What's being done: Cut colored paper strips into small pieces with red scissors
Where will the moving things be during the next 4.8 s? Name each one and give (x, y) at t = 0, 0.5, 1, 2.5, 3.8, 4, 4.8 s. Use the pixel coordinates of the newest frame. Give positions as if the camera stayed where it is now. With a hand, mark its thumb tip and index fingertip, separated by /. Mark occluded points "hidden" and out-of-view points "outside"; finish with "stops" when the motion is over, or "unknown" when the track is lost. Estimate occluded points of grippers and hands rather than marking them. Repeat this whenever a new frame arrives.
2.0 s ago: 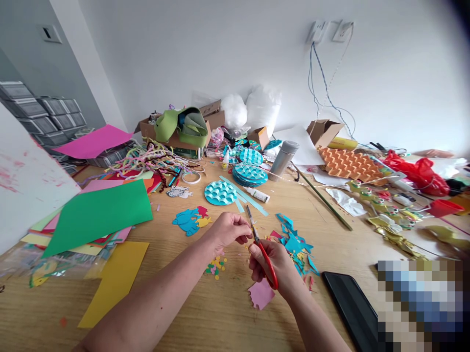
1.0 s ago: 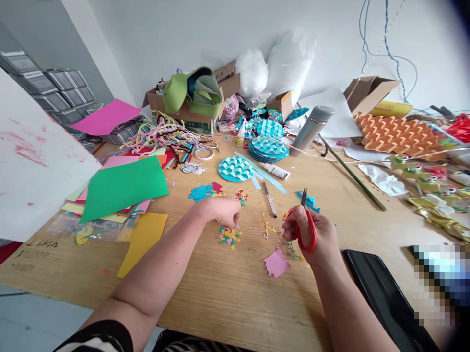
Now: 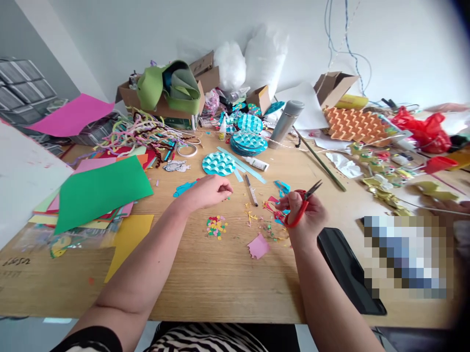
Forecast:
red scissors: (301, 205) (269, 260) (251, 267) (207, 228) (203, 224) (201, 225) (199, 224)
white pen: (251, 190) (251, 190) (251, 190) (248, 183) (248, 178) stops
pile of colored paper scraps: (278, 209) (278, 209) (278, 209) (278, 209) (289, 204) stops
left hand: (231, 195)/(231, 196) (220, 167)/(219, 165) (230, 174)/(229, 171) (206, 207)/(215, 211) (202, 206)/(210, 209) (200, 205)/(209, 208) (198, 205)/(206, 206)
right hand: (288, 191)/(288, 198) (261, 252)/(268, 250) (260, 270)/(252, 266) (253, 193)/(258, 196) (246, 209)/(257, 192) (246, 207)/(257, 191) (259, 213)/(258, 199)

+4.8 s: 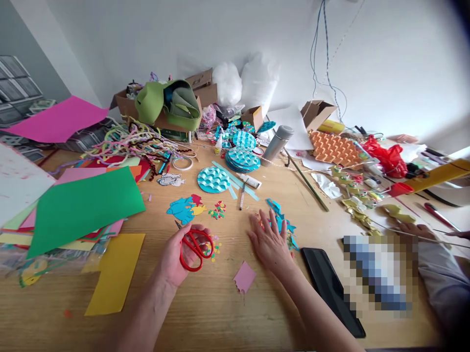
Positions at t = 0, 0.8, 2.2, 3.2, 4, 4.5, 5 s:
red scissors: (194, 246) (193, 246) (195, 247) (200, 249) (246, 251) (252, 239) (252, 238)
left hand: (193, 226)/(202, 228) (190, 226)/(200, 227) (193, 227)/(201, 229) (198, 226)/(208, 230) (197, 245)/(204, 236) (176, 271)/(182, 258) (124, 326)/(129, 295)
right hand: (251, 233)/(251, 218) (249, 223)/(253, 208) (241, 223)/(245, 209) (235, 241)/(243, 217) (245, 254)/(248, 260) (252, 241)/(253, 243) unknown

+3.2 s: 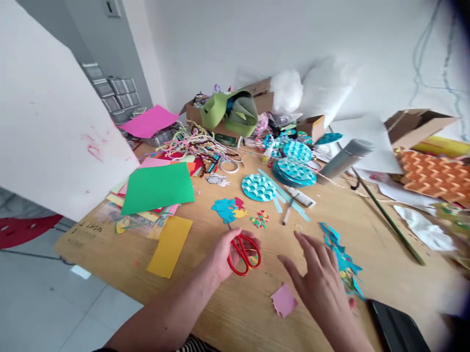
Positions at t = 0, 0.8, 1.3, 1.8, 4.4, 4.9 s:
red scissors: (242, 250) (290, 269) (296, 260) stops
left hand: (243, 228)/(253, 235) (243, 245)/(247, 239) (222, 262)/(227, 252) (173, 291)/(180, 267) unknown
right hand: (281, 255)/(294, 233) (290, 274)/(293, 283) (298, 263)/(298, 267) unknown

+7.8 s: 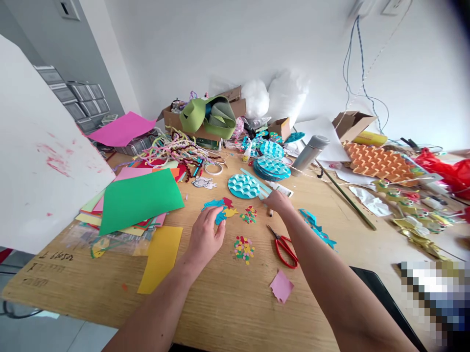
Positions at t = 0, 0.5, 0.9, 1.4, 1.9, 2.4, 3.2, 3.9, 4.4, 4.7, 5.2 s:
white pen: (270, 211) (270, 211) (270, 211) (270, 211) hidden hidden hidden (277, 217) (279, 214) (289, 208) (292, 211)
blue patterned paper disc: (243, 186) (243, 186) (243, 186) (248, 188) (245, 184) (241, 178) (238, 170) stops
long light blue paper strip: (264, 199) (264, 199) (264, 199) (264, 199) (264, 199) (264, 199) (264, 199) (264, 199) (264, 199) (264, 199) (257, 189)
left hand: (222, 220)/(225, 210) (225, 223)/(228, 216) (248, 215)/(248, 207) (251, 206)/(244, 177) (242, 197)/(239, 175) (239, 185)/(232, 171) stops
right hand: (264, 199)/(267, 196) (279, 199)/(281, 196) (274, 198)/(275, 195) (285, 208)/(286, 212) (270, 200)/(272, 202) (264, 205)/(269, 202) (270, 210)/(276, 210) (279, 200)/(279, 198) (282, 206)/(284, 209) (293, 210)/(295, 214) (261, 203)/(263, 198)

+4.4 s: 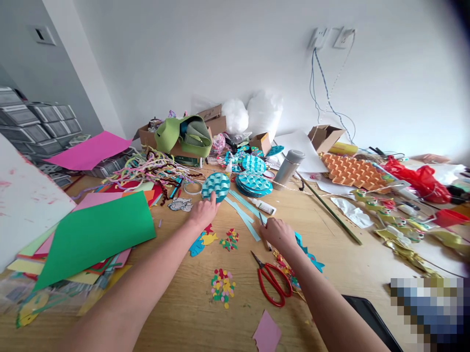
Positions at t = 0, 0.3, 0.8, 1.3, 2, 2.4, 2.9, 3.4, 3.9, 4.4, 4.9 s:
white pen: (264, 233) (274, 226) (277, 230) stops
blue patterned paper disc: (216, 187) (216, 187) (215, 188) (215, 187) (215, 188) (217, 189) (218, 196) stops
long light blue paper strip: (244, 217) (244, 217) (236, 209) (237, 208) (238, 213) (239, 213) (256, 215) (237, 267) (189, 304) (178, 315) (210, 349)
left hand: (218, 204)/(213, 192) (218, 204)/(214, 191) (218, 204)/(214, 192) (218, 204)/(214, 192) (218, 204)/(214, 192) (219, 205)/(214, 194) (219, 208)/(215, 199) (244, 240)/(247, 244) (220, 266)/(224, 269) (216, 279)/(221, 270) (226, 306)/(234, 275)
right hand: (265, 226)/(267, 229) (277, 230)/(279, 234) (243, 224)/(246, 217) (247, 221)/(249, 215) (249, 227)/(250, 219) (247, 224)/(249, 217) (265, 227)/(261, 223) (248, 266)/(245, 239) (224, 283)/(231, 284) (236, 273)/(233, 275) (251, 268)/(245, 253)

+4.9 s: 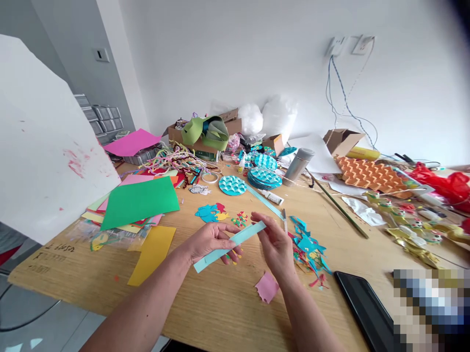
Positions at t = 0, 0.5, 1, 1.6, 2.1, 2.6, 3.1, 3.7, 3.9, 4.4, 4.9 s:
red scissors: (273, 252) (273, 252) hidden hidden (272, 247) (291, 279) (275, 288) (279, 232) (277, 232) (281, 236) (275, 237)
long light blue paper strip: (228, 246) (217, 251) (181, 257) (182, 268) stops
short light blue paper strip: hidden (242, 239) (236, 249) (248, 242) (246, 253) (235, 244) (231, 241) (234, 255) (235, 259) (236, 263) (233, 257)
left hand: (237, 245)/(243, 234) (237, 245)/(238, 238) (189, 246)/(191, 250) (255, 251)/(250, 255) (266, 248)/(259, 250) (245, 231)/(245, 233) (242, 229)/(242, 230) (253, 242)/(249, 246) (258, 246)/(250, 249) (254, 244)/(254, 252) (255, 248)/(248, 249)
right hand: (257, 226)/(253, 216) (254, 226)/(254, 232) (252, 229)/(251, 235) (256, 224)/(248, 231) (282, 253)/(277, 253) (284, 274)/(293, 288) (286, 296)/(276, 295) (260, 233)/(264, 228) (261, 235)/(265, 229) (263, 238)/(266, 231) (261, 242)/(262, 236)

